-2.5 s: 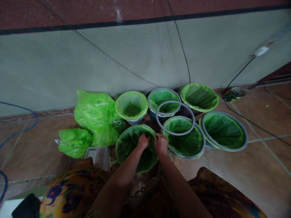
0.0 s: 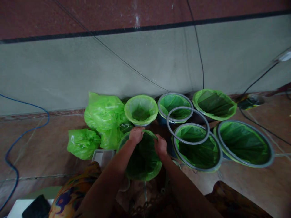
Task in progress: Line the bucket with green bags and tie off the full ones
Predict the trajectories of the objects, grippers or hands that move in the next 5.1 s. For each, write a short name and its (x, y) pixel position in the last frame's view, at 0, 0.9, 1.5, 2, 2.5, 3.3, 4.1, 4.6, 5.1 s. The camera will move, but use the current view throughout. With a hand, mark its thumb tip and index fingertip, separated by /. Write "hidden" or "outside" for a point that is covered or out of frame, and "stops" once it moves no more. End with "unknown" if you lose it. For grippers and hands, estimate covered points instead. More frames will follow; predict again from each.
left hand: (143, 133)/(145, 130) (142, 139)/(142, 141) (138, 129)/(139, 126) (140, 134)/(140, 128) (148, 135)/(145, 135) (145, 138)/(145, 140) (131, 135)/(130, 131) (126, 129)/(127, 129) (135, 133)/(136, 133)
right hand: (156, 140)/(155, 137) (150, 130)/(148, 129) (146, 129)/(144, 127) (153, 136)/(152, 135) (161, 138)/(161, 136) (153, 134)/(152, 132) (146, 131)/(146, 129) (157, 135)/(159, 131) (143, 132)/(142, 132)

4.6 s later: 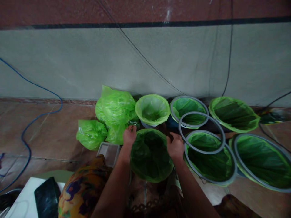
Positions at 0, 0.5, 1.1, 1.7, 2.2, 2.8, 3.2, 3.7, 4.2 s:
small bucket lined with a green bag: (151, 155) (152, 156) (150, 154) (151, 154) (151, 155) (151, 154) (148, 150) (146, 152) (146, 152)
left hand: (136, 127)/(136, 127) (144, 131)/(144, 132) (140, 130)/(135, 125) (139, 132)/(140, 131) (139, 132)/(136, 129) (140, 134)/(140, 133) (138, 132)/(134, 127) (146, 131)/(148, 127) (146, 135)/(148, 135)
right hand: (167, 137)/(169, 133) (152, 131)/(151, 132) (166, 141)/(168, 139) (151, 131)/(150, 131) (156, 132)/(153, 131) (154, 132)/(152, 130) (164, 142)/(165, 140) (158, 128)/(156, 127) (157, 133)/(156, 130)

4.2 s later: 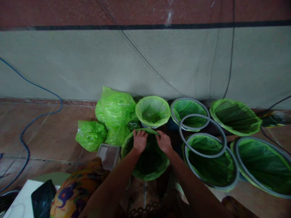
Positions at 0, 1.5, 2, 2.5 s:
left hand: (146, 137)/(148, 137) (142, 134)/(142, 132) (139, 129)/(135, 123) (148, 131)/(147, 130)
right hand: (158, 135)/(156, 131) (155, 134)/(154, 133) (163, 141)/(163, 140) (159, 131)/(158, 131)

